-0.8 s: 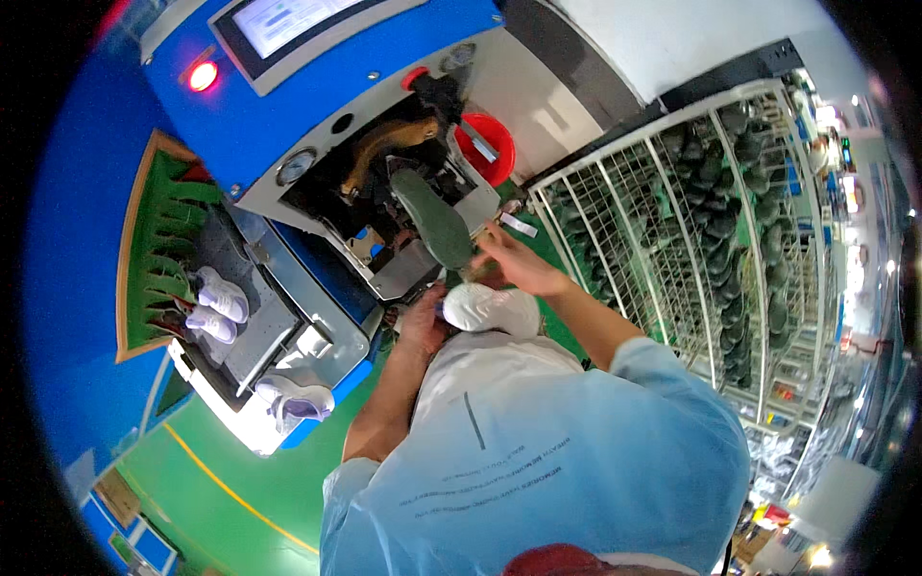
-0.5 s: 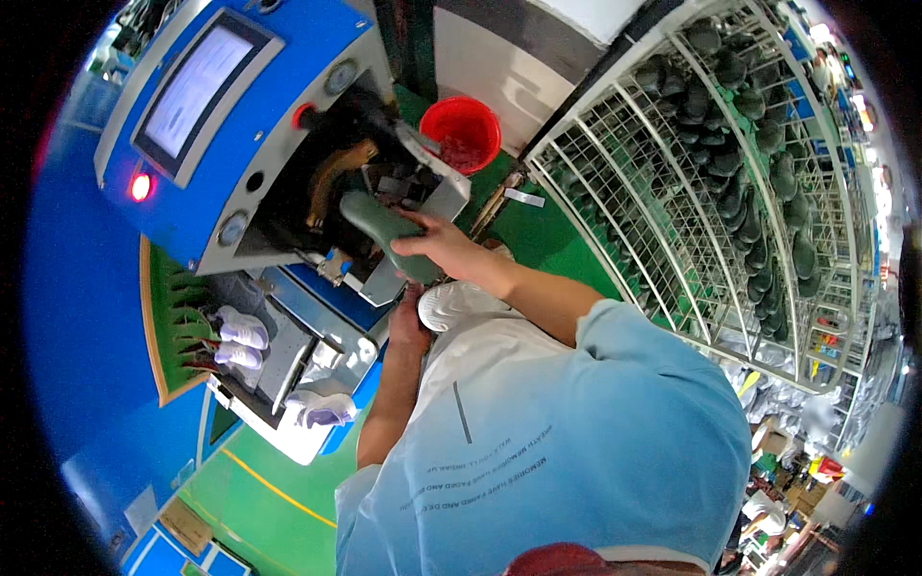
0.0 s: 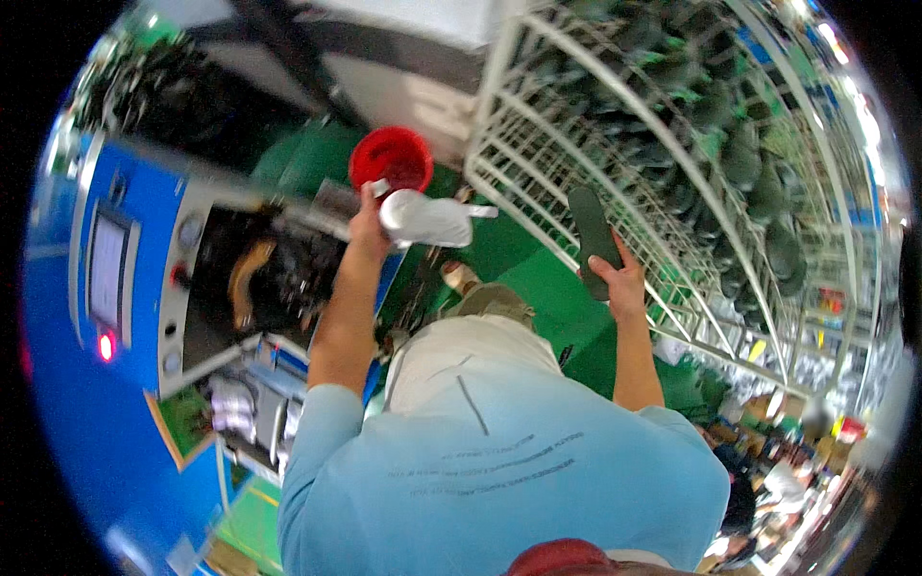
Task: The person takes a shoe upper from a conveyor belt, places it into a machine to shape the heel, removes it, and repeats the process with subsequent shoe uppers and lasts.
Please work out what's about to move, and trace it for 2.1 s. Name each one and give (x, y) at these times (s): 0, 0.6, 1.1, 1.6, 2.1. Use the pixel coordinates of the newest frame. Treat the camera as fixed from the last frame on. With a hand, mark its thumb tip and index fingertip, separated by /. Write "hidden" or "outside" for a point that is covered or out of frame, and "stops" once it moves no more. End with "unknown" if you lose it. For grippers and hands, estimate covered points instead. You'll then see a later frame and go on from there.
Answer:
dark green shoe last: (594, 240) (686, 172) hidden hidden hidden
white and lavender sneaker: (424, 219) (469, 251) (363, 355) (293, 436) (365, 491)
white and lavender sneaker: (310, 446) (310, 446) (310, 446) (310, 446) (381, 493)
left hand: (366, 185)/(388, 188) (470, 253)/(465, 243) (345, 375)/(343, 360) (322, 438)/(316, 433) (379, 490)/(364, 495)
right hand: (592, 258)/(608, 231) (680, 188)/(704, 188) (667, 163)/(699, 195) (343, 214)/(358, 168) (300, 308)/(286, 291)

